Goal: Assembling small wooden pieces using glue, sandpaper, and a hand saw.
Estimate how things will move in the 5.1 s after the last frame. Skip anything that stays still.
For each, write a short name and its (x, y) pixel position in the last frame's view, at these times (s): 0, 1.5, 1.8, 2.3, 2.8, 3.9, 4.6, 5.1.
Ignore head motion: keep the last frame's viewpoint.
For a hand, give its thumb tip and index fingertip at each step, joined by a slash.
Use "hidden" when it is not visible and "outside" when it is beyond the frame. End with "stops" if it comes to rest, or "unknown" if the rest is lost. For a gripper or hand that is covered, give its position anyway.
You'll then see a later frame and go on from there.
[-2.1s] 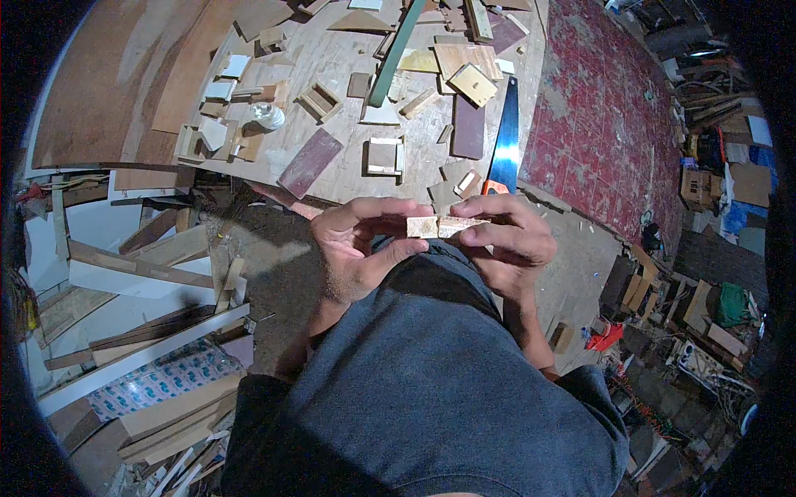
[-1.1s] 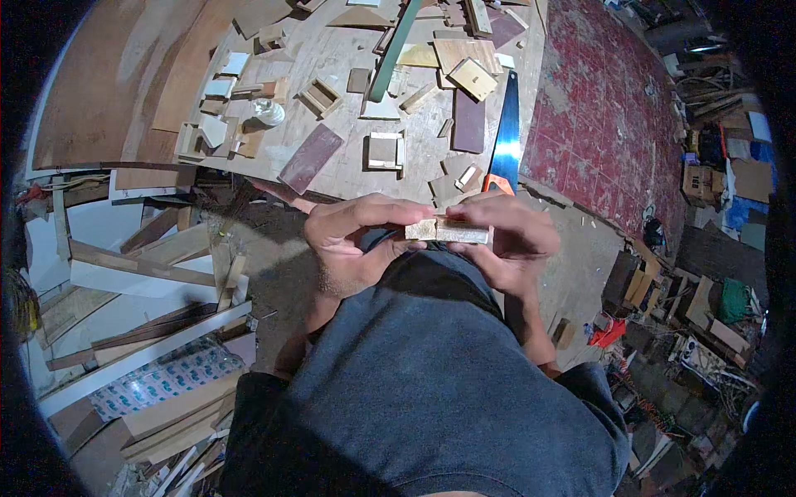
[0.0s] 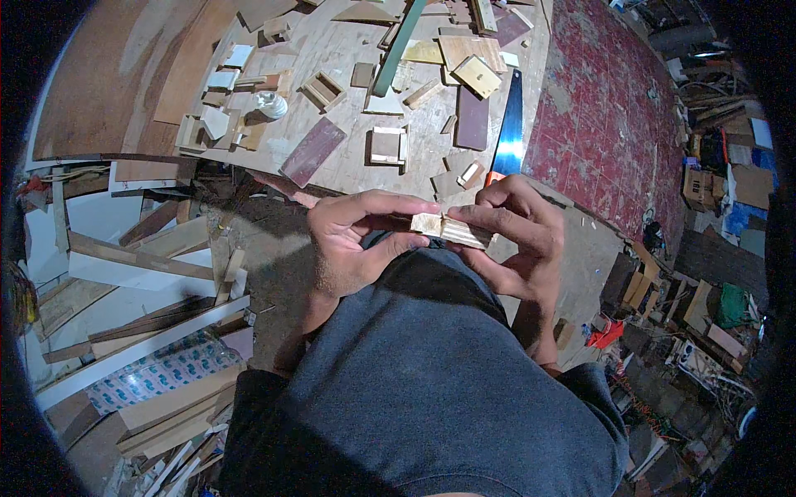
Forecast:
small square wooden block: (427, 224) (414, 193) (421, 186) (389, 188) (375, 193) (350, 198) (284, 204) (267, 228)
angled wooden block with striped grain: (466, 232) (442, 212) (443, 210) (405, 210) (391, 212) (426, 182) (425, 170) (425, 170)
left hand: (424, 237)/(424, 207) (414, 216)/(413, 170) (429, 205)/(422, 161) (399, 201)/(392, 165) (379, 201)/(370, 173) (347, 198)/(346, 191) (271, 212)/(274, 200) (254, 236)/(257, 224)
right hand: (462, 245)/(458, 207) (439, 221)/(439, 187) (426, 212)/(442, 184) (400, 219)/(409, 189) (390, 221)/(396, 197) (429, 183)/(434, 176) (373, 112)/(384, 101) (278, 99)/(282, 95)

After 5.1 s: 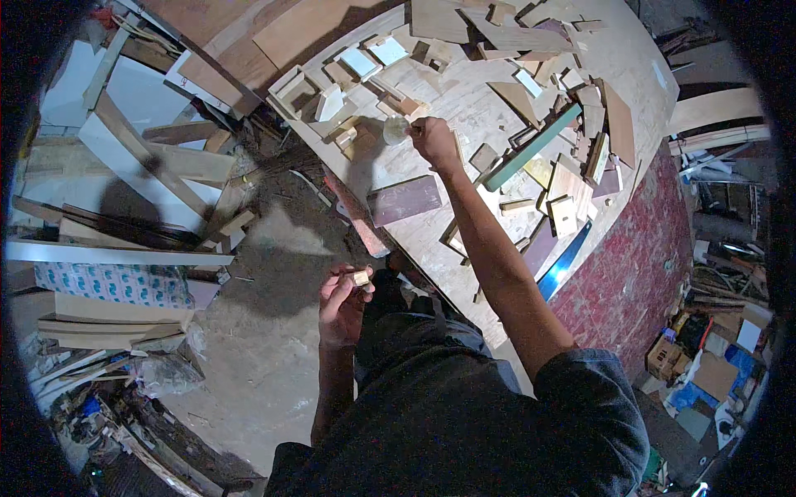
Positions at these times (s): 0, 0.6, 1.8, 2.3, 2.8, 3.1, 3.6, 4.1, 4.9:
small square wooden block: (361, 278) (371, 273) (512, 345) (527, 376) (529, 381) (531, 375) (528, 366) (522, 364) (514, 380)
glue-coated applicator stick: (409, 127) (418, 121) (574, 385) (577, 403) (569, 411) (560, 400) (562, 389) (559, 387) (559, 410)
left hand: (344, 279)/(349, 266) (355, 275)/(359, 260) (497, 352)/(503, 327) (513, 380)/(521, 359) (517, 390)/(524, 366) (517, 391)/(518, 368) (520, 384)/(510, 361) (513, 381)/(501, 360) (502, 396)/(496, 374)
right hand: (409, 130)/(414, 127) (423, 117)/(426, 121) (582, 370)/(590, 363) (582, 391)/(592, 387) (576, 394)/(584, 386) (564, 385)/(572, 380) (562, 380)/(569, 373) (564, 373)/(569, 364) (558, 395)/(565, 389)

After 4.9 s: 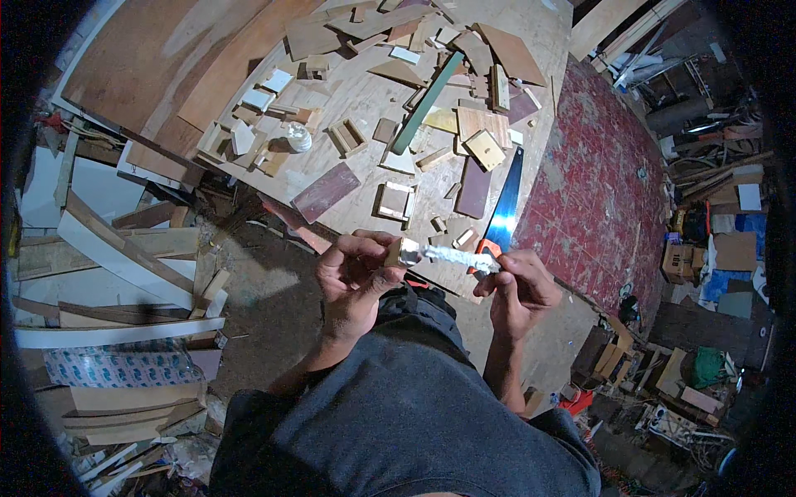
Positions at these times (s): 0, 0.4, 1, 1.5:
glue-coated applicator stick: (461, 257) (457, 255) (442, 261) (439, 255)
right hand: (497, 272)/(499, 260) (496, 272)/(497, 260) (485, 273)/(488, 265) (481, 268)/(478, 258)

